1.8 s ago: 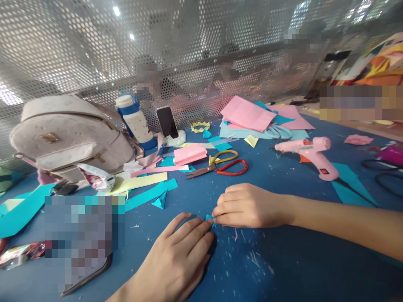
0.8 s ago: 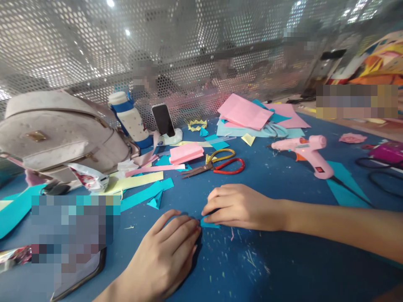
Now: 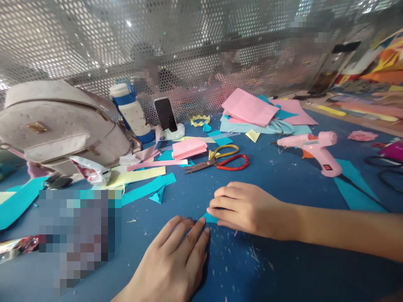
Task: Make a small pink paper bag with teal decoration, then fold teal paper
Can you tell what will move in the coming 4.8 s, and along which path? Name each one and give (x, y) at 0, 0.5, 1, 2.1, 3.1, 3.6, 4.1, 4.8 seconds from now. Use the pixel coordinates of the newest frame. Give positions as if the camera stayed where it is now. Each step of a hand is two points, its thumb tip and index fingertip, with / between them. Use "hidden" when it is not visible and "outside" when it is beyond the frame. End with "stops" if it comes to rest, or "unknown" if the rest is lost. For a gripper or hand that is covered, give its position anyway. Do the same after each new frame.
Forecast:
small folded teal paper: (210, 218) (212, 217) (214, 218) (211, 208) (212, 232) (213, 229) (216, 227) (215, 222)
left hand: (205, 247)/(213, 231) (205, 225)/(209, 218) (204, 216)/(211, 219) (211, 216)/(209, 235) (211, 218)/(215, 237) (217, 223)/(218, 237) (218, 223)/(222, 239) (216, 224)/(216, 249)
right hand: (217, 222)/(213, 215) (219, 223)/(220, 224) (215, 225)/(213, 213) (216, 211)/(214, 201) (216, 225)/(220, 223) (218, 222)/(219, 218) (215, 220)/(221, 221) (215, 213)/(217, 215)

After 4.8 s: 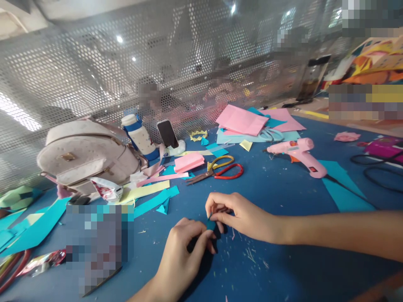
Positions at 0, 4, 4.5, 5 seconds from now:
small folded teal paper: (211, 226) (217, 231) (219, 233) (220, 233)
right hand: (210, 218)/(212, 219) (228, 224)/(225, 240) (226, 235)/(227, 238) (231, 240)/(241, 245)

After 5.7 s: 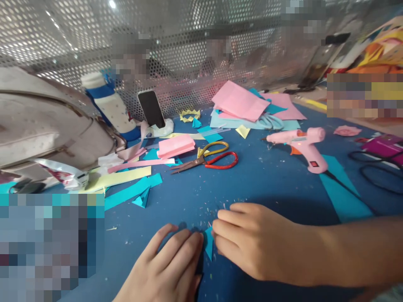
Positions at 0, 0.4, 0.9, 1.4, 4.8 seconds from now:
small folded teal paper: (208, 242) (206, 234) (206, 229) (209, 235) (210, 233)
left hand: (201, 261)/(205, 242) (192, 258)/(205, 241) (189, 257)/(206, 239) (192, 258)/(207, 241) unknown
right hand: (224, 243)/(231, 250) (215, 251)/(218, 247) (210, 247)/(216, 247) (221, 238)/(226, 236) (217, 224)/(217, 226)

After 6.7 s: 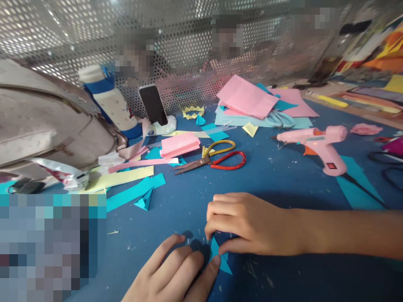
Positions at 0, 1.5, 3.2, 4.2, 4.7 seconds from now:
small folded teal paper: (220, 256) (222, 261) (221, 244) stops
right hand: (219, 254)/(212, 239) (248, 267)/(249, 265) (227, 237)/(228, 239) (234, 232)/(231, 240) unknown

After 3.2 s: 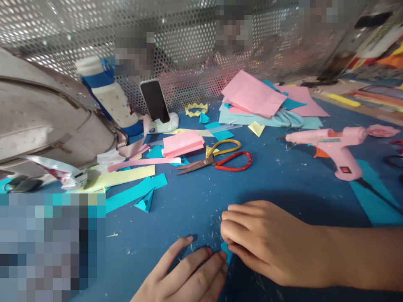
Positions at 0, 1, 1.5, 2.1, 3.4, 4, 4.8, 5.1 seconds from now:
small folded teal paper: (226, 252) (227, 250) (227, 251) (226, 252) (220, 273) (217, 269) outside outside
right hand: (232, 244)/(233, 246) (241, 240)/(237, 248) unknown

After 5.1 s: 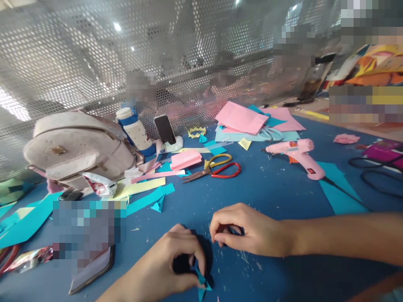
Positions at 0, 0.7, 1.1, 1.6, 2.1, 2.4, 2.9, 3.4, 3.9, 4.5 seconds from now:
small folded teal paper: (202, 283) (195, 234) (190, 222) (182, 210) (178, 205) (176, 204) (170, 202) (167, 197) (175, 202) (166, 196)
small pink paper bag: (186, 159) (180, 158) (185, 157) (181, 167) (180, 165) (179, 154) (179, 185) (180, 197) (178, 197) (171, 189)
left hand: (213, 285)/(208, 280) (194, 238)/(191, 237) (188, 223)/(186, 217) (180, 211)/(180, 209) (174, 206)/(175, 203) (172, 205)/(175, 197) (166, 202)/(166, 204) (162, 205)/(168, 203) (175, 205)/(168, 201) (166, 200)/(164, 197)
right hand: (219, 240)/(217, 244) (190, 159)/(180, 155) (189, 146)/(187, 146) (184, 160)/(179, 157) (188, 170)/(177, 160) (184, 159)/(183, 154) (184, 188)/(184, 181) (183, 196)/(183, 193) (181, 195)/(185, 191) (175, 190)/(173, 184)

